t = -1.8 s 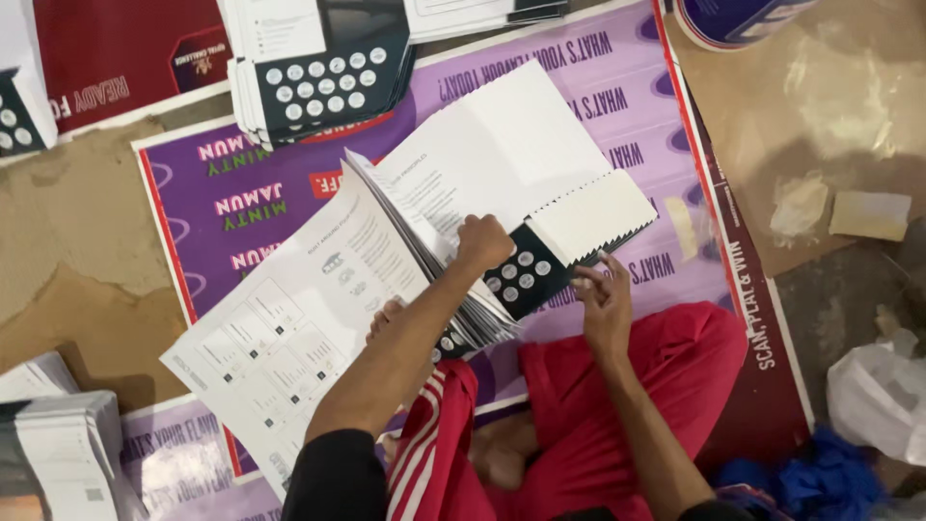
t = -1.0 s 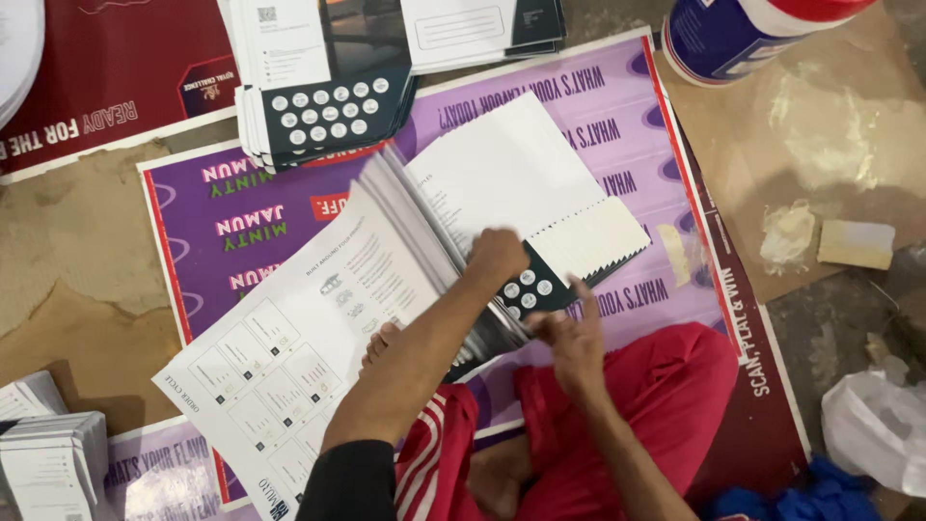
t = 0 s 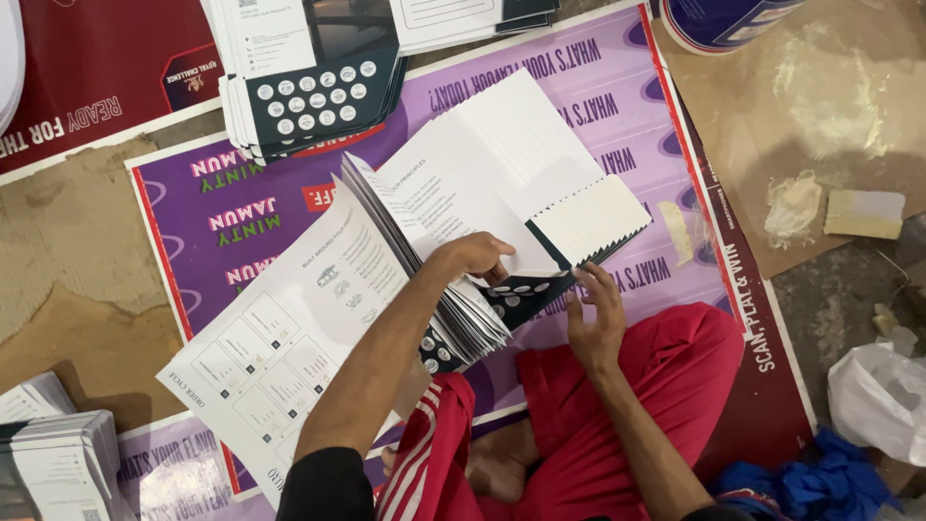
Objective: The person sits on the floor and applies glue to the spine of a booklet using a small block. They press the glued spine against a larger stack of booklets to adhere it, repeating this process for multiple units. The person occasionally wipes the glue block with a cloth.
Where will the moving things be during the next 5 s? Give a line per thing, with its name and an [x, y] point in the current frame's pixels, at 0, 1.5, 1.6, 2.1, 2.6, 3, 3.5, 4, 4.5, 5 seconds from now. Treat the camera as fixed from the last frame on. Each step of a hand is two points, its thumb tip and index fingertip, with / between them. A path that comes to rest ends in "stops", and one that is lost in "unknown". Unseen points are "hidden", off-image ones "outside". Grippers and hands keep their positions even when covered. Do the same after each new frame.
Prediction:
left hand: [493, 256]/[512, 250] [505, 189]/[511, 166] [529, 189]/[532, 170] [512, 237]/[505, 228] [504, 252]/[527, 243] [487, 252]/[525, 237] [482, 253]/[528, 223] [522, 258]/[531, 223] [519, 306]/[524, 260] [522, 269]/[528, 237]
right hand: [570, 294]/[576, 272] [540, 286]/[540, 273] [540, 299]/[556, 266] [589, 282]/[604, 254] [588, 282]/[602, 256] [591, 289]/[603, 261] [558, 284]/[562, 259] [574, 247]/[596, 211] [579, 254]/[590, 211] [588, 266]/[607, 221]

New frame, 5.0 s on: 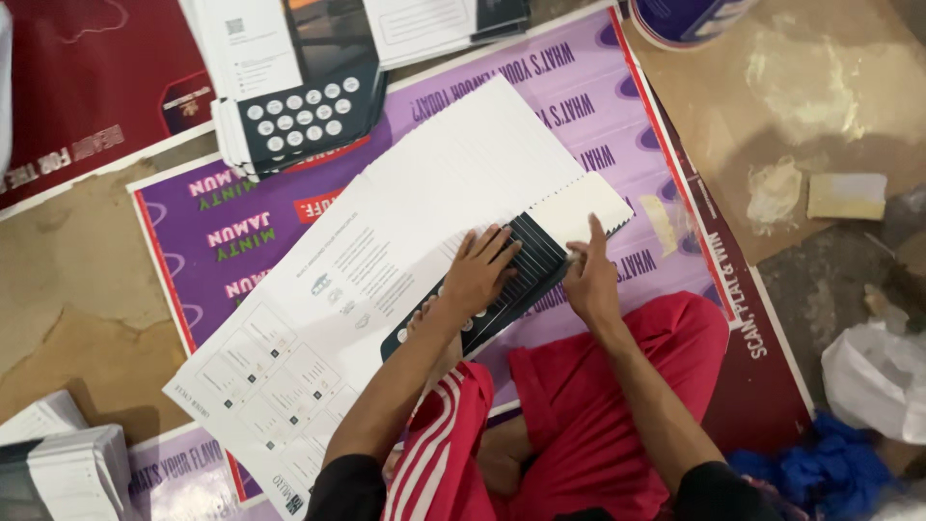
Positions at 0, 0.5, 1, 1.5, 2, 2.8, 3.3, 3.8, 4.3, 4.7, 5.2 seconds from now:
left hand: [515, 269]/[519, 237] [523, 256]/[520, 231] [525, 262]/[526, 232] [514, 252]/[519, 244] [514, 254]/[514, 255] [521, 265]/[535, 230] [502, 222]/[505, 201] [501, 246]/[492, 233] [495, 236]/[509, 229] [474, 180]/[469, 156] [516, 224]/[506, 215]
right hand: [579, 262]/[595, 215] [575, 290]/[604, 253] [566, 288]/[603, 259] [559, 282]/[587, 237] [570, 280]/[591, 233] [578, 275]/[613, 238] [588, 281]/[632, 248] [598, 271]/[635, 237] [578, 274]/[585, 246] [543, 266]/[544, 253] [592, 265]/[605, 238]

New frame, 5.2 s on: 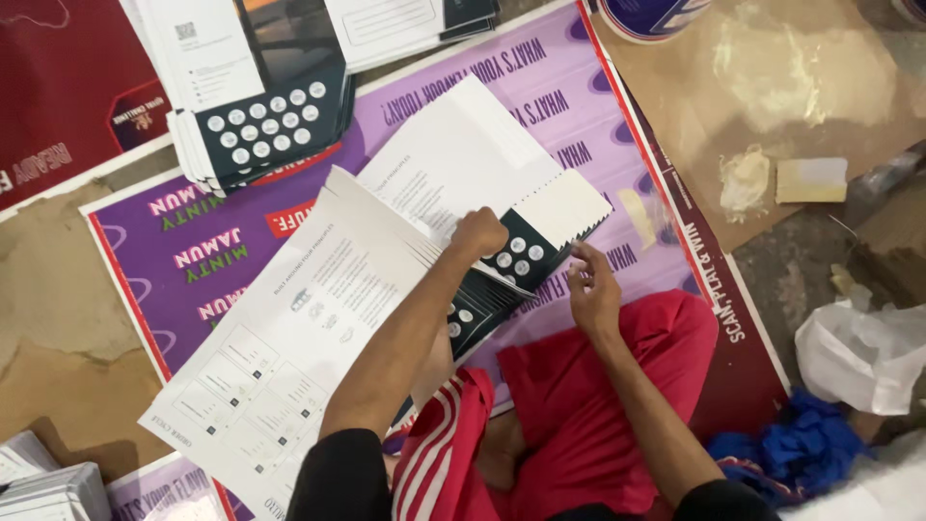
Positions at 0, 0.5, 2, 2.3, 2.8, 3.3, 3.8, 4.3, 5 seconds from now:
left hand: [496, 233]/[485, 225] [487, 235]/[500, 224] [519, 219]/[506, 206] [501, 227]/[503, 226] [495, 236]/[510, 220] [521, 232]/[507, 218] [501, 234]/[512, 216] [530, 224]/[519, 213] [479, 171]/[477, 146]
right hand: [571, 271]/[582, 245] [555, 279]/[556, 249] [575, 282]/[587, 245] [586, 274]/[586, 241] [561, 276]/[561, 252] [588, 275]/[607, 243] [570, 264]/[575, 238] [591, 265]/[618, 234] [551, 263]/[555, 245]

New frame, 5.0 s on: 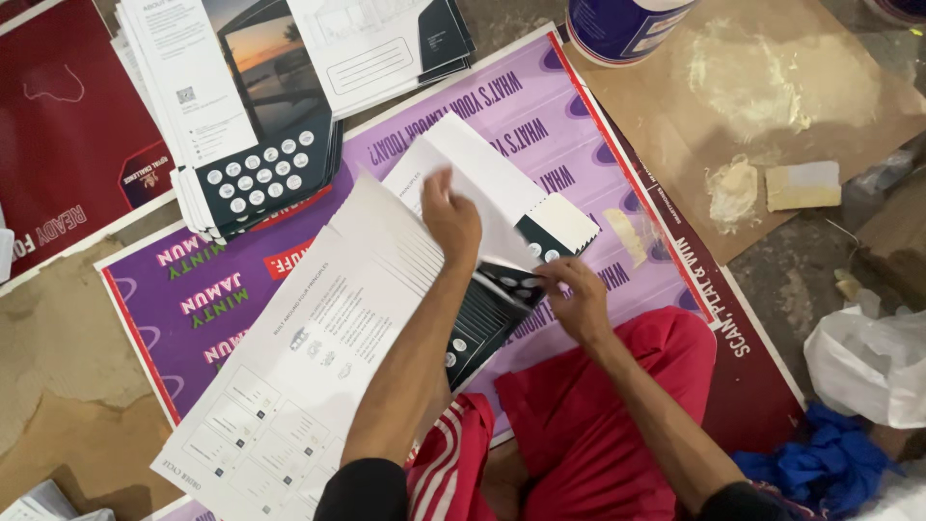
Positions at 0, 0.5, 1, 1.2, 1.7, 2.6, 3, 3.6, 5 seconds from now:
left hand: [464, 194]/[460, 170] [505, 230]/[498, 230] [479, 182]/[481, 177] [515, 186]/[515, 175] [499, 236]/[506, 232] [537, 207]/[533, 196] [520, 234]/[512, 222] [509, 227]/[523, 216] [530, 234]/[537, 236]
right hand: [540, 280]/[542, 262] [585, 264]/[594, 236] [550, 270]/[547, 254] [543, 281]/[560, 241] [584, 270]/[590, 243] [567, 279]/[596, 242] [719, 374]/[774, 322] [765, 365]/[803, 333] [608, 272]/[616, 243]

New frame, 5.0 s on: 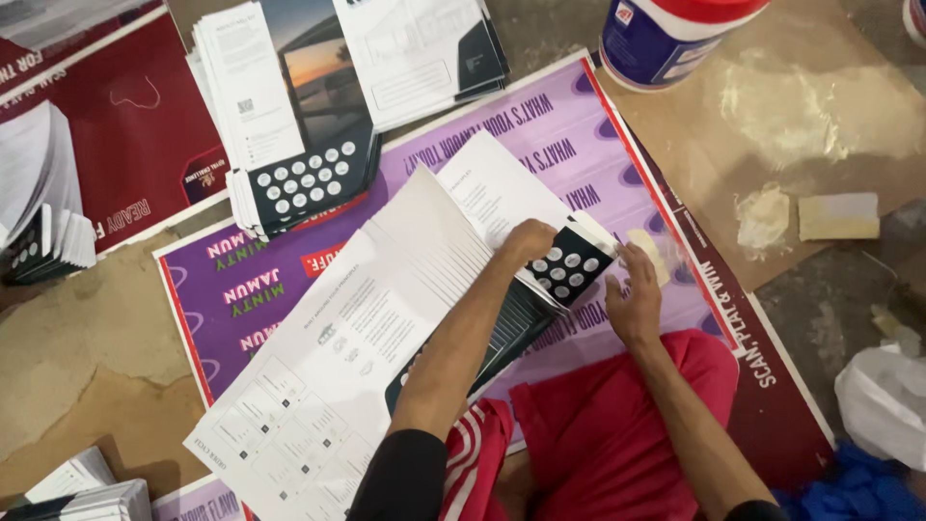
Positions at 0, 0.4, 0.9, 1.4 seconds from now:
fanned stack of white and dark green booklets: [412, 321] [432, 305] [411, 314] [413, 311]
left hand: [545, 241]/[552, 242] [548, 181]/[550, 159] [556, 235]/[548, 224] [548, 229]/[545, 227]
right hand: [612, 277]/[620, 248] [592, 281]/[601, 266] [623, 267]/[635, 244] [622, 260]/[634, 237]

